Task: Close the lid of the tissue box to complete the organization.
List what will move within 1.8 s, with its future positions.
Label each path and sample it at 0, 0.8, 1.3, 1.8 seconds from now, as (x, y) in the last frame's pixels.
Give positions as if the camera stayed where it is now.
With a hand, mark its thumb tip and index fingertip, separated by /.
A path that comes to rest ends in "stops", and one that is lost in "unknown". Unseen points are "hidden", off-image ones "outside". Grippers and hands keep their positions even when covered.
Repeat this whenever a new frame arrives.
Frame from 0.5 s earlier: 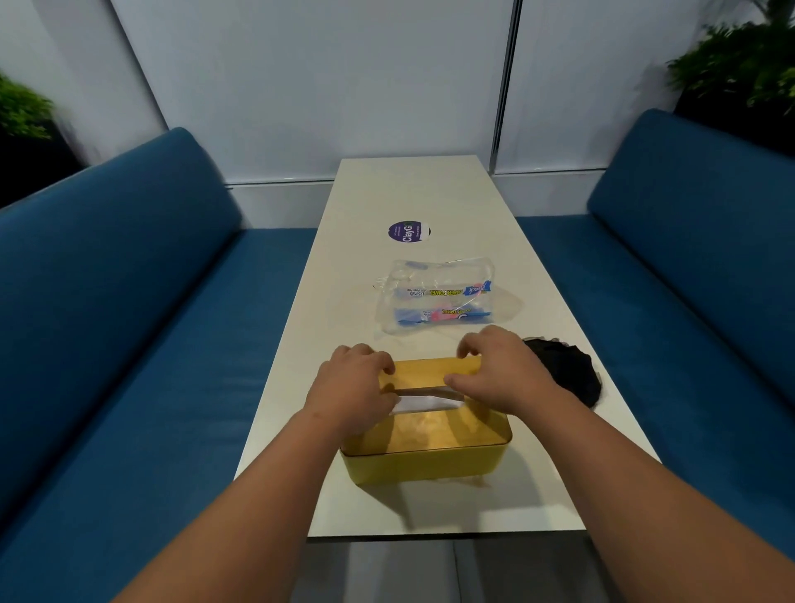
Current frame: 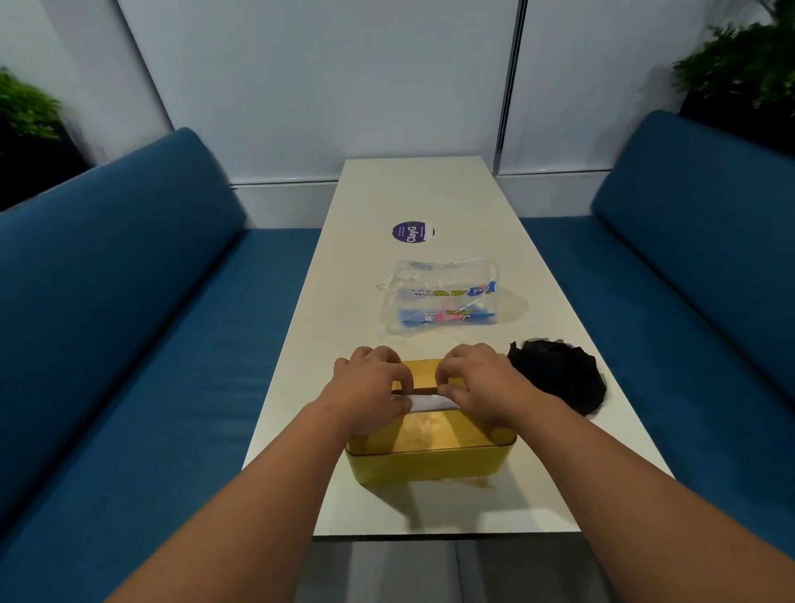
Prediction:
left hand: (417, 396)/(414, 387) (401, 367)/(402, 369) (396, 364)/(401, 365) (389, 324)/(395, 321)
right hand: (435, 382)/(433, 381) (443, 361)/(442, 364) (442, 360)/(441, 367) (449, 322)/(451, 328)

